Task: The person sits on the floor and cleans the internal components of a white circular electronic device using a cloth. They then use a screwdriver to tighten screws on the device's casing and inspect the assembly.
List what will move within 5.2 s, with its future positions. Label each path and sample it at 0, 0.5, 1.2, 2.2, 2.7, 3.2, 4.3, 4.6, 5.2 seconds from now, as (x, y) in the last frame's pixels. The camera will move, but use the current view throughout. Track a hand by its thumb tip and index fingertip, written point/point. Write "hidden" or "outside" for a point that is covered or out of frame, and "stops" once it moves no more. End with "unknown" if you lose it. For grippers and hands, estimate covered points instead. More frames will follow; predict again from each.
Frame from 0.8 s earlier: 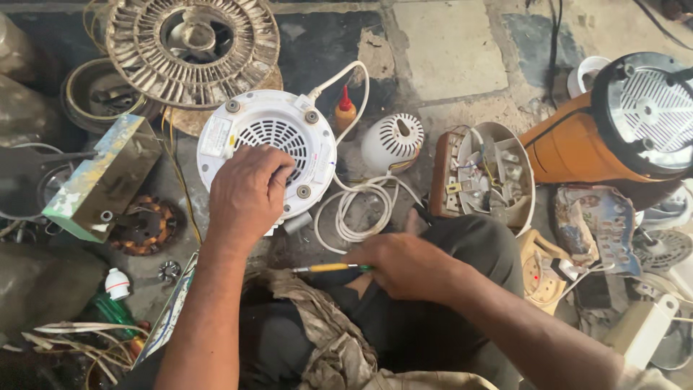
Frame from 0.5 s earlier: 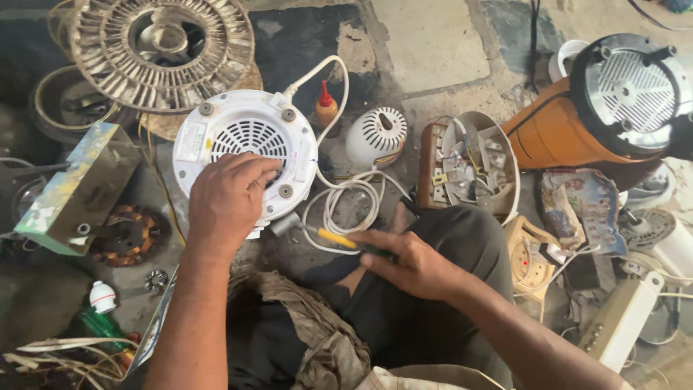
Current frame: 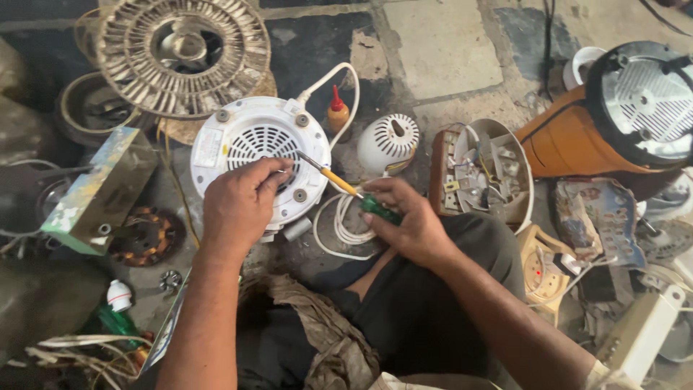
screwdriver with green handle and yellow shaft: (355, 194) (355, 192) (355, 194) (372, 170) (290, 197) (277, 207) (257, 207) (260, 213) (268, 219)
left hand: (286, 176)/(285, 166) (280, 174)/(279, 169) (273, 168)/(279, 166) (273, 190)/(276, 153) (272, 188)/(275, 151) (274, 188)/(276, 150) (268, 191)/(276, 160) stops
right hand: (368, 218)/(368, 187) (376, 213)/(373, 190) (379, 215)/(373, 189) (398, 153)/(433, 86) (300, 200)/(294, 139) (280, 216)/(262, 159) (269, 218)/(241, 173) (267, 225)/(236, 179) (272, 220)/(242, 194)

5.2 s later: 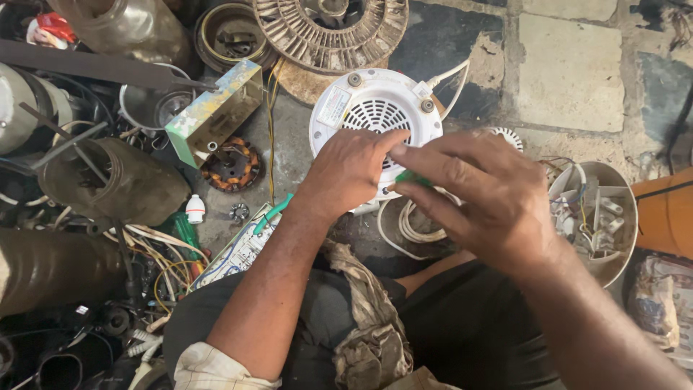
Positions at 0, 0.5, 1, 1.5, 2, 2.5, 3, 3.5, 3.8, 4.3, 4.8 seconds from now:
screwdriver with green handle and yellow shaft: (409, 179) (407, 174) (414, 168) (412, 176) (417, 177) (407, 172) (458, 158) (517, 141) (489, 160) (461, 179) (449, 127)
left hand: (380, 163)/(401, 137) (378, 164)/(402, 136) (394, 167)/(401, 149) (392, 173)/(405, 149) (381, 169)/(393, 149) (378, 167)/(392, 150) (384, 173)/(397, 148) (378, 152)/(403, 133) (379, 148)/(401, 140) (373, 152)/(393, 126) (372, 140)/(385, 118)
right hand: (407, 183)/(399, 147) (408, 182)/(398, 150) (414, 181)/(398, 131) (405, 189)/(392, 142) (406, 193)/(402, 144) (401, 193)/(399, 146) (397, 186)/(400, 142) (541, 118)/(576, 78) (451, 163)/(444, 149) (402, 154)/(414, 145) (445, 130)/(456, 127)

